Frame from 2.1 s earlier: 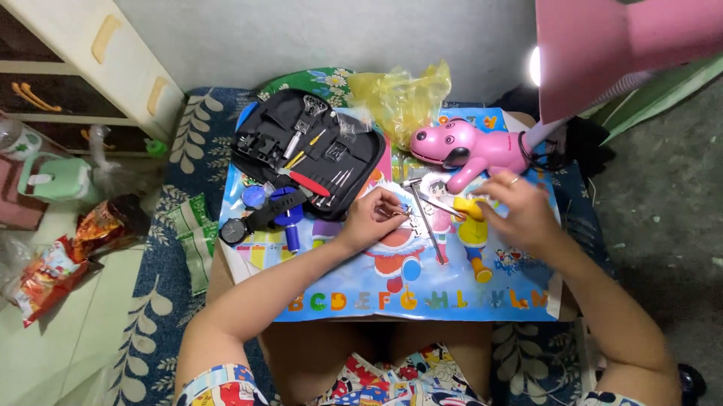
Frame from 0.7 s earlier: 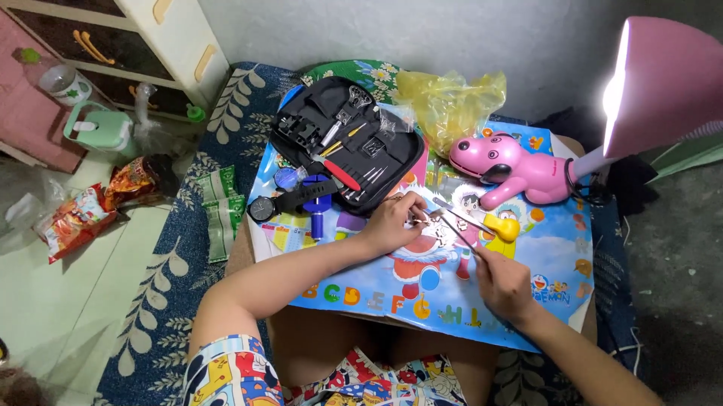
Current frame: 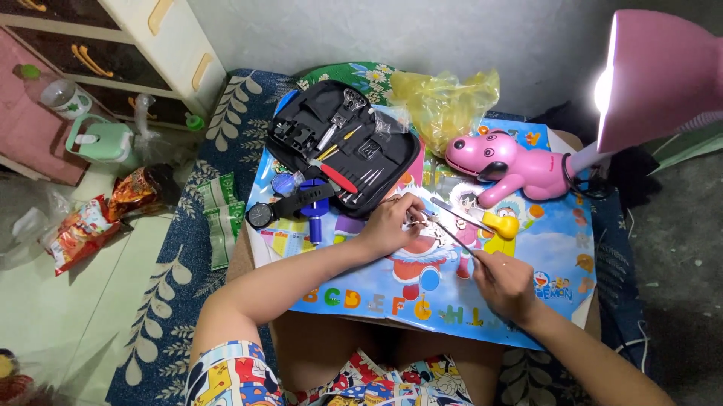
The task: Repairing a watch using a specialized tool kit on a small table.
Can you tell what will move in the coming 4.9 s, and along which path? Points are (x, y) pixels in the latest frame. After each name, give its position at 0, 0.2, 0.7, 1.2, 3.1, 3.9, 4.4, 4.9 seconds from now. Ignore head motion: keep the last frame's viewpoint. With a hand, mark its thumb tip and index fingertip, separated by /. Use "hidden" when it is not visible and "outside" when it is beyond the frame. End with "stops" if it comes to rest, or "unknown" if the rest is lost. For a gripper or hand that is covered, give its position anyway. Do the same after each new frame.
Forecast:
small metal watchmaker's hammer: (454, 238) (459, 236) (482, 210) (450, 216) stops
silver metal link watch band: (413, 220) (411, 220) (417, 215) (415, 215) (416, 218) (418, 221) (419, 211) (426, 210)
left hand: (419, 228)/(420, 211) (420, 227)/(422, 212) (422, 224)/(424, 210) (422, 225)/(423, 211) (423, 225)/(426, 211) (421, 228)/(425, 213) (423, 213)/(422, 211) (427, 213)/(424, 211)
right hand: (474, 258)/(472, 252) (477, 253)/(476, 247) (487, 230)/(484, 219) (614, 316)/(646, 320) unknown

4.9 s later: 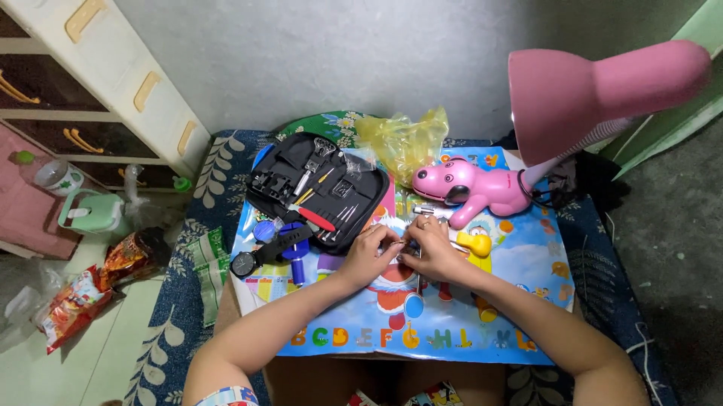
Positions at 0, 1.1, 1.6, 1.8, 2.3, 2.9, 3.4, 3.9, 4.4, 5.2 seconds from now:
right hand: (404, 259)/(406, 245) (404, 247)/(400, 245) (404, 242)/(393, 237) (405, 241)/(395, 236) (405, 243)/(399, 239) (403, 244)/(395, 239) (402, 248)/(396, 241) stops

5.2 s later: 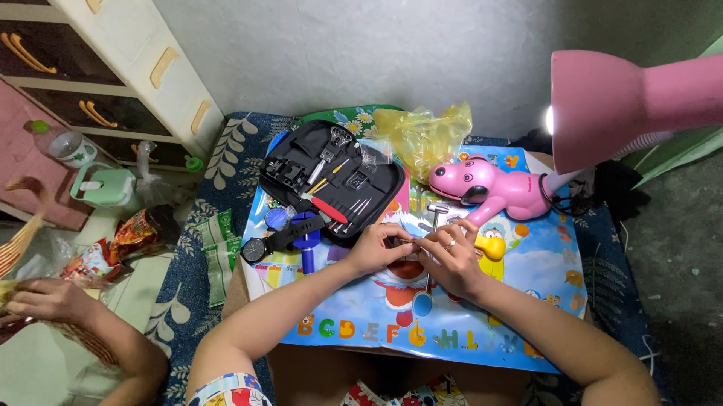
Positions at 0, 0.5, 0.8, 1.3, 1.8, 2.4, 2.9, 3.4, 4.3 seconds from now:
right hand: (417, 248)/(413, 241) (417, 249)/(412, 243) (414, 248)/(412, 239) (454, 242)/(450, 238) (435, 255)/(433, 253) (434, 254)/(435, 252) (432, 241)/(425, 239) (423, 246)/(417, 247) (422, 242)/(415, 243)

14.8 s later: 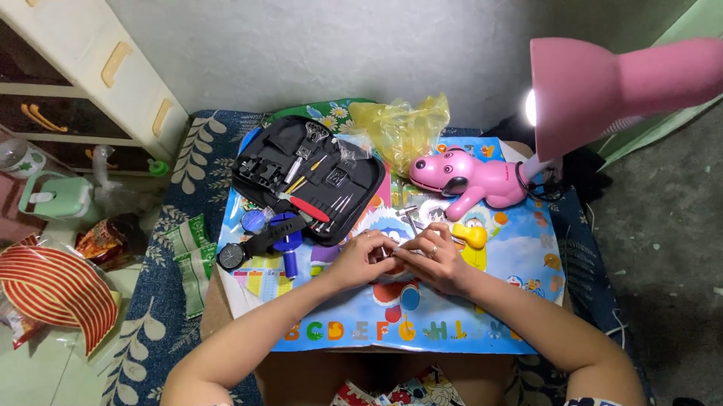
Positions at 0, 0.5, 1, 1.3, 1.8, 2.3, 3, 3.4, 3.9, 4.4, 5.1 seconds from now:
silver metal link watch band: (390, 253) (389, 251) (388, 250) (391, 251) (389, 250) (390, 251) (391, 248) (389, 247) (379, 245) stops
left hand: (395, 263)/(396, 253) (390, 260)/(390, 255) (392, 259)/(389, 254) (391, 261)/(391, 255) (391, 258)/(391, 252) (393, 260)/(391, 254) (392, 258)/(390, 251) (392, 256)/(390, 250) (390, 247)/(386, 245) (386, 243)/(384, 239) (384, 243)/(383, 240)
right hand: (398, 260)/(393, 253) (395, 256)/(391, 249) (395, 257)/(391, 250) (394, 258)/(393, 253) (395, 254)/(392, 247) (395, 257)/(391, 251) (397, 253)/(392, 245) (396, 254)/(390, 246) (424, 248)/(427, 241) (427, 253)/(424, 242) (428, 256)/(422, 246)

